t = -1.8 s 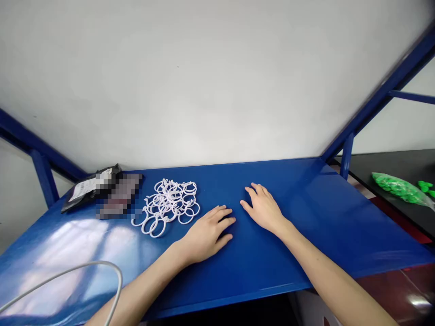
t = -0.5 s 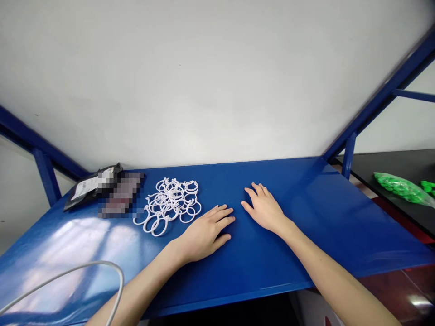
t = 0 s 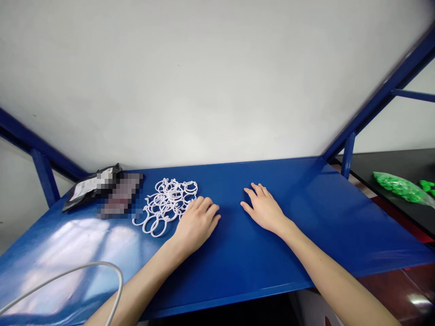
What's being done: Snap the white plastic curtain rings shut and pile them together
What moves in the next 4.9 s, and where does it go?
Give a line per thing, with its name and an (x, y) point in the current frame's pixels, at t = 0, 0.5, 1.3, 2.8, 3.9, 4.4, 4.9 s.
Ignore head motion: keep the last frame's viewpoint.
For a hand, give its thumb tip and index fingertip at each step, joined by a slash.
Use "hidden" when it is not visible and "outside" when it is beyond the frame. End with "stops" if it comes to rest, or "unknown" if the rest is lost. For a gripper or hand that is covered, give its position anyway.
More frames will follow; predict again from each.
white plastic curtain ring: (203, 207) (213, 205) (227, 208) (220, 216) (238, 191) (258, 182) (258, 182)
white plastic curtain ring: hidden (199, 200) (199, 200) (199, 200) hidden (226, 212) (224, 217)
left hand: (218, 214)/(218, 212) (216, 213)/(220, 212) (224, 218)/(228, 218) (221, 206)/(222, 222) (203, 204)/(205, 203) (219, 212)/(218, 215) (220, 208)/(219, 211)
right hand: (243, 202)/(246, 188) (242, 202)/(244, 189) (227, 208)/(230, 218) (228, 217)/(224, 215) (246, 192)/(243, 191) (237, 204)/(232, 190) (226, 220)/(231, 221)

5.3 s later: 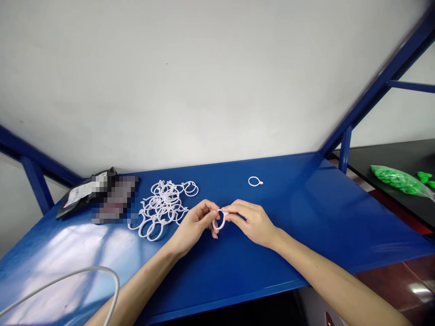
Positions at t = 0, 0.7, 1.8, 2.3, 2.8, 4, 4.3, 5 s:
white plastic curtain ring: (218, 219) (217, 217) (249, 180) stops
white plastic curtain ring: (192, 190) (192, 190) (201, 196) (216, 207) (218, 209) (248, 182) stops
white plastic curtain ring: (190, 187) (190, 187) (190, 187) (190, 187) (190, 187) (202, 195) (215, 208) (219, 210)
left hand: (220, 209)/(219, 213) (214, 208)/(216, 207) (196, 194)/(200, 189) (211, 203)/(217, 198) (214, 204)/(218, 202) (196, 193)/(199, 185) (211, 207)/(214, 199) (219, 213)/(219, 207)
right hand: (226, 216)/(220, 216) (226, 216)/(219, 217) (244, 187)/(242, 185) (225, 209)/(224, 203) (228, 212)/(219, 208) (243, 188)/(242, 184) (220, 217)/(216, 214) (229, 210)/(221, 208)

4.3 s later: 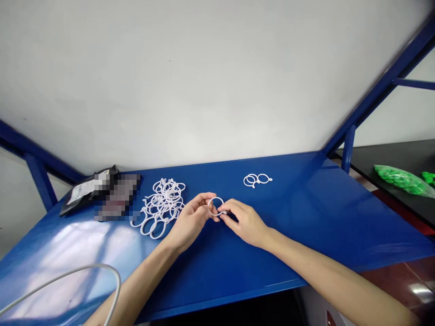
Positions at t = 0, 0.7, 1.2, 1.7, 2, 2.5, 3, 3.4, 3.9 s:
white plastic curtain ring: (216, 206) (220, 208) (218, 213) (218, 214) (219, 215) (219, 214) (217, 212) (220, 215) (224, 216)
left hand: (212, 205)/(216, 197) (220, 211)/(220, 206) (224, 217)/(225, 201) (225, 218)/(226, 205) (226, 219)/(226, 206) (226, 218)/(225, 206) (217, 207)/(219, 205) (216, 210)/(218, 209) (222, 209)/(221, 209)
right hand: (222, 215)/(218, 213) (231, 209)/(223, 207) (228, 211)/(221, 210) (226, 214)/(223, 212) (227, 215)/(223, 215) (228, 213)/(222, 209) (224, 213)/(221, 210) stops

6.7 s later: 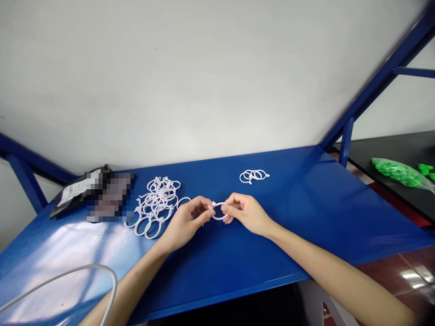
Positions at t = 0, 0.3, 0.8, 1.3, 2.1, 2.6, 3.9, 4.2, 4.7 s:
white plastic curtain ring: (219, 211) (216, 212) (218, 214) (219, 216) (220, 218) (222, 207) (246, 177) stops
white plastic curtain ring: (184, 203) (184, 203) (184, 203) (184, 203) (184, 203) hidden (212, 218) (217, 212) (216, 216)
left hand: (215, 209)/(214, 209) (214, 207)/(209, 208) (217, 209)/(214, 209) (219, 212)/(218, 212) (222, 218)/(221, 219) (209, 209)/(212, 205) (220, 217)/(214, 222) (217, 211)/(216, 211) (216, 208)/(214, 210)
right hand: (220, 207)/(224, 210) (219, 211)/(219, 209) (220, 210)/(220, 209) (220, 213)/(221, 214) (220, 218)/(222, 221) (222, 207)/(222, 208) (215, 226)/(218, 224) (219, 211)/(222, 210) (219, 210)/(220, 210)

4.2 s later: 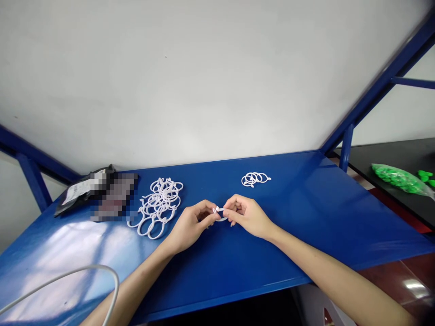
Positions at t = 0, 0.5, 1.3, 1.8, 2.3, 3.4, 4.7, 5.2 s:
white plastic curtain ring: (220, 214) (219, 218) (220, 219) (222, 219) (223, 219) (249, 178) hidden hidden
white plastic curtain ring: hidden hidden hidden hidden hidden hidden (224, 223) (222, 215)
left hand: (220, 213)/(218, 213) (218, 210)/(216, 211) (222, 214)/(220, 214) (223, 218)/(223, 219) (224, 219)/(225, 219) (179, 190)/(178, 194) (222, 218)/(219, 220) (219, 211)/(218, 209)
right hand: (222, 213)/(225, 212) (222, 211)/(223, 212) (222, 216)/(223, 217) (223, 219)/(224, 222) (224, 220)/(225, 223) (252, 181)/(249, 179) (220, 217)/(220, 215) (223, 209)/(224, 207)

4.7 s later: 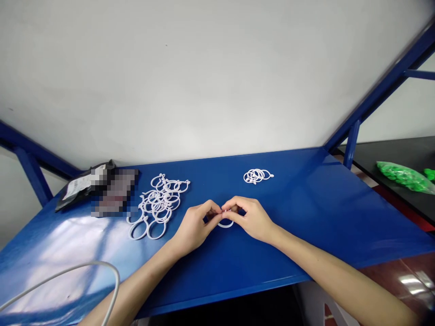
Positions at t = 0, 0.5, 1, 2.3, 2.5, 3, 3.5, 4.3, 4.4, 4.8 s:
white plastic curtain ring: (226, 220) (224, 211) (223, 216) (236, 188) (253, 175) hidden hidden hidden hidden hidden
white plastic curtain ring: hidden hidden hidden hidden hidden (207, 187) (225, 205) (232, 195) (232, 195) (222, 208)
white plastic curtain ring: hidden hidden hidden hidden hidden (202, 188) (219, 205) (194, 196) hidden hidden
left hand: (223, 215)/(220, 217) (221, 208)/(220, 205) (223, 211)/(223, 211) (197, 190)/(195, 182) (185, 188)/(184, 191) (203, 196)/(203, 199) (217, 205)/(221, 207) (194, 194)/(195, 196) (186, 190)/(186, 194) (218, 204)/(220, 203)
right hand: (222, 214)/(222, 212) (225, 206)/(226, 203) (225, 212)/(224, 213) (236, 192)/(233, 194) (252, 177)/(249, 178) (238, 192)/(234, 186) (222, 213)/(226, 215) (232, 198)/(231, 196) (231, 198)/(230, 197) (222, 219)/(221, 223)

